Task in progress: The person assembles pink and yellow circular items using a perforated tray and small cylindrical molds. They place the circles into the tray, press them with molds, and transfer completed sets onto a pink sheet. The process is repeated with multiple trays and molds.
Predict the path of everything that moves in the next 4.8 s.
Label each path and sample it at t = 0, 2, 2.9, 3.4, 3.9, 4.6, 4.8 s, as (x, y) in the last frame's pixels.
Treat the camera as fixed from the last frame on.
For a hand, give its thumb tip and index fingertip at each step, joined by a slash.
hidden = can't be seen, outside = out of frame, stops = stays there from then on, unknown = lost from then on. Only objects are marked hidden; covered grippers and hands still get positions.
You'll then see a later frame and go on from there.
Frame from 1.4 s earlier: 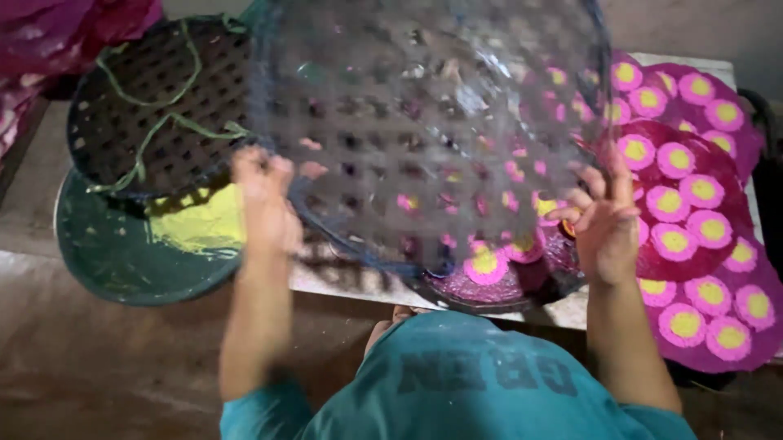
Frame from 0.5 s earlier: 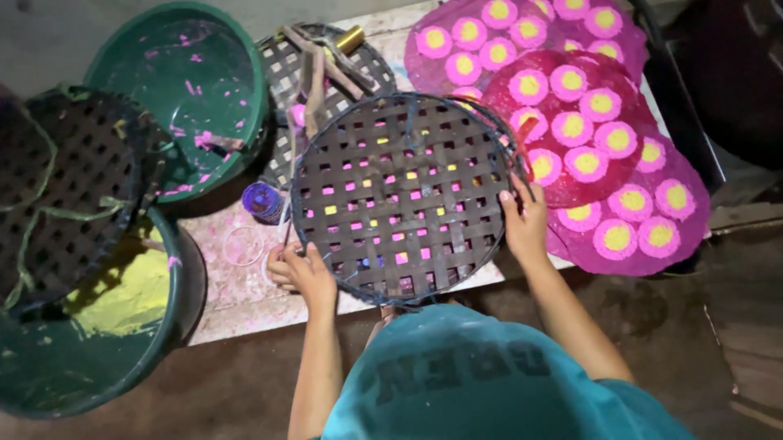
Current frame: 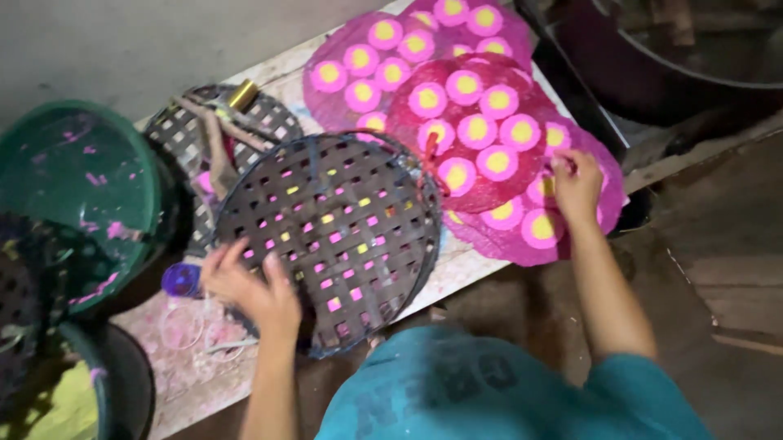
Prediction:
dark red mesh sheet with pink rounds: (471, 132) (435, 74) (359, 214) stops
small violet-blue cup mold: (182, 280) hidden (247, 231) (247, 235) (275, 165) (226, 177) (226, 177)
small blue cup mold: hidden hidden hidden hidden (239, 297) (220, 294) (220, 294)
small dark blue cup mold: hidden hidden hidden (186, 271) (186, 271) (204, 259) (199, 258)
left hand: (275, 257)/(244, 246) (285, 64)/(278, 63) (268, 241)/(238, 215) (279, 251)/(240, 215) (307, 295)/(266, 261) (234, 259)/(201, 240) (223, 262)/(190, 242)
right hand: (555, 160)/(560, 153) outside (420, 132)/(421, 129) (325, 201)/(314, 183) (288, 151)/(289, 144) (302, 172)/(289, 159) (303, 176)/(292, 163)

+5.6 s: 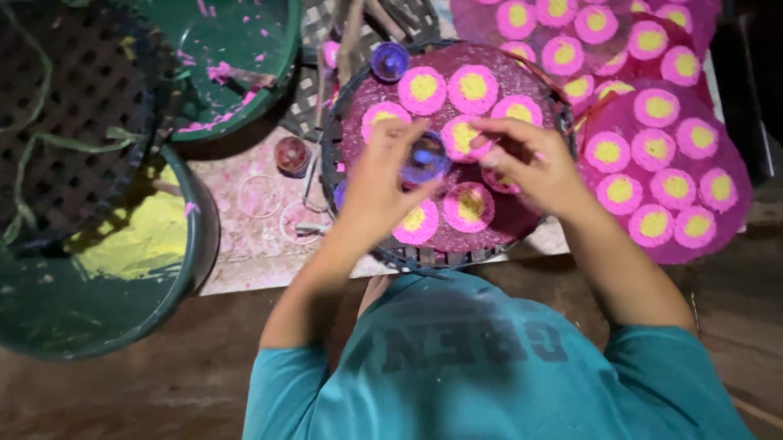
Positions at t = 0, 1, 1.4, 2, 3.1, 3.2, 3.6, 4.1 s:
woven tray with pale green string: (59, 128) (59, 128) (80, 114) (410, 85) (472, 145) stops
magenta mesh sheet with pink rounds: (658, 174) (658, 174) (658, 174) (658, 174) (654, 164) (647, 160) (650, 156) (642, 168)
small dark blue cup mold: (423, 159) (520, 223) (520, 223) (520, 223) hidden hidden hidden hidden
left hand: (436, 188)/(423, 127) (97, 196)/(57, 216) (97, 176)/(95, 186) (267, 173)/(257, 148) (480, 154)/(479, 116) (567, 149)/(583, 119) (617, 78)/(616, 74) (603, 77)/(599, 71)
right hand: (489, 160)/(481, 137) (587, 185)/(589, 174) (552, 163)/(551, 155) (645, 140)/(636, 86) (717, 198)/(737, 188) (732, 202)/(747, 197) (732, 207)/(740, 207) (732, 206)/(738, 210)

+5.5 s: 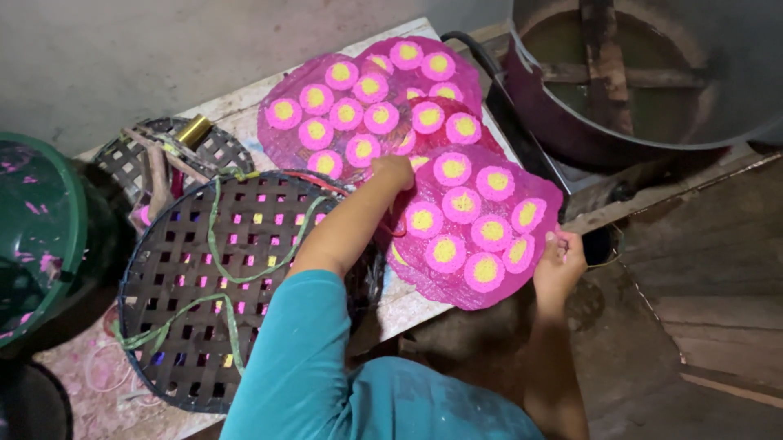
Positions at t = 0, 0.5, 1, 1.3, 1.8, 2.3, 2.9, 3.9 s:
magenta mesh sheet with pink rounds: (475, 226) (499, 236) (266, 298) (106, 307) outside stops
small reddish cup mold: (113, 320) (113, 320) (113, 320) (112, 311) (111, 297) (111, 284) (22, 308) (96, 266)
left hand: (405, 178)/(401, 170) (451, 177)/(444, 167) (275, 146)/(271, 143) (117, 243)/(113, 243) (88, 297)/(75, 289) (132, 289)/(107, 271) (82, 317)/(37, 280) outside
right hand: (550, 233)/(554, 234) (588, 230)/(590, 228) unknown

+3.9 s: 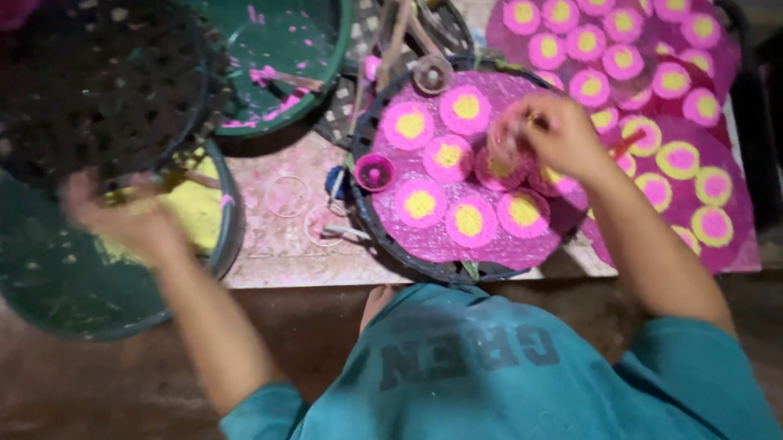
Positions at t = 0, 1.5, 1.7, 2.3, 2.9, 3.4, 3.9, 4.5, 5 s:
wide-weave tray with blue rim: (92, 86) (244, 82) (328, 48) (327, 82) (337, 92) (467, 146) (467, 176) (581, 172) (581, 172)
magenta mesh sheet with yellow-edged rounds: (673, 196) (673, 196) (673, 196) (673, 196) (673, 196) (673, 196) (673, 196) (670, 171) (639, 183)
small reddish cup mold: (508, 141) (515, 231) (515, 231) (515, 231) (515, 231) hidden hidden hidden hidden
left hand: (145, 177)/(85, 179) (153, 180)/(137, 168) (217, 173)/(197, 148) (241, 202)/(227, 173) (248, 210)/(229, 179) (350, 199)/(336, 167) (350, 205)/(331, 178) (668, 157)/(675, 139) (635, 86)/(631, 85)
right hand: (512, 124)/(507, 123) (485, 135)/(486, 122) (412, 60)/(413, 51) (394, 68)/(394, 60) (422, 65)/(424, 58) (588, 99)/(567, 90) (561, 138)/(568, 115) (754, 212)/(764, 208) (693, 242)/(714, 238)

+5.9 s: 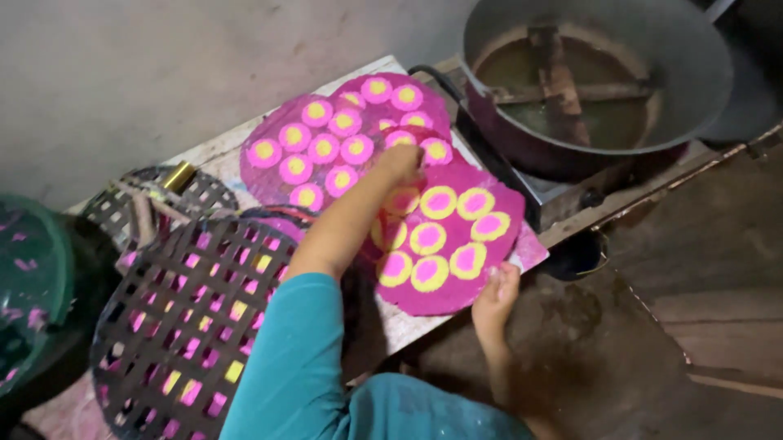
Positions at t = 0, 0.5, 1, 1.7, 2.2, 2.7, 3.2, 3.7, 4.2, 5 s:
magenta mesh sheet with yellow-edged rounds: (443, 235) (634, 291) (397, 393) (207, 345) (178, 352) (177, 378) stops
small navy cup mold: hidden hidden hidden hidden hidden hidden hidden outside outside (159, 373)
left hand: (418, 173)/(416, 165) (550, 154)/(545, 150) (276, 241)/(278, 255) (156, 305)/(159, 306) (152, 281)/(148, 280) (146, 289)/(149, 281) (233, 331)/(226, 305) (109, 433)/(68, 396) outside outside

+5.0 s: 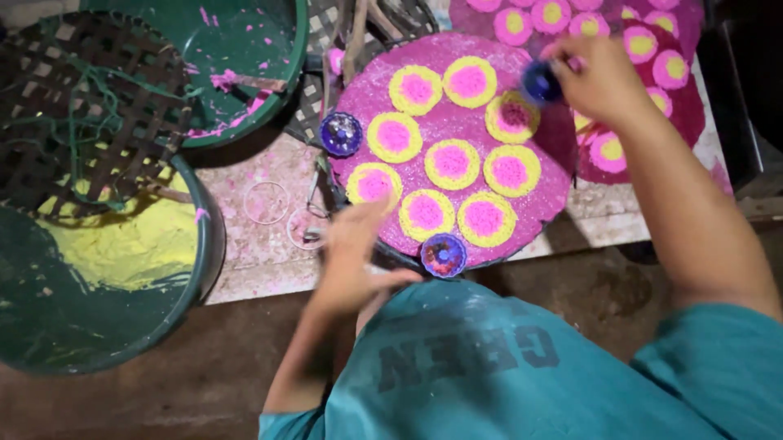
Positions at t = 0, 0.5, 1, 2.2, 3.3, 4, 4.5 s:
rimless woven tray with teal string: (80, 112) (80, 112) (184, 81) (493, 160) (422, 171) stops
purple-pink mesh sheet with pink rounds: (532, 18) (532, 18) (532, 18) (532, 18) (532, 18) (532, 41) (504, 55)
small navy cup mold: (541, 82) (602, 152) (602, 152) hidden hidden hidden hidden
left hand: (416, 285)/(387, 201) (133, 226)/(140, 217) (160, 178)/(130, 161) (381, 227)/(352, 200) (601, 289)/(593, 245) (465, 25)/(453, 26) (440, 51)/(412, 49)
right hand: (555, 68)/(548, 58) (601, 128)/(597, 105) (614, 126)/(620, 87) (568, 185)/(581, 145) (634, 84)/(631, 79) (602, 24)/(608, 30) (581, 31)/(584, 29)

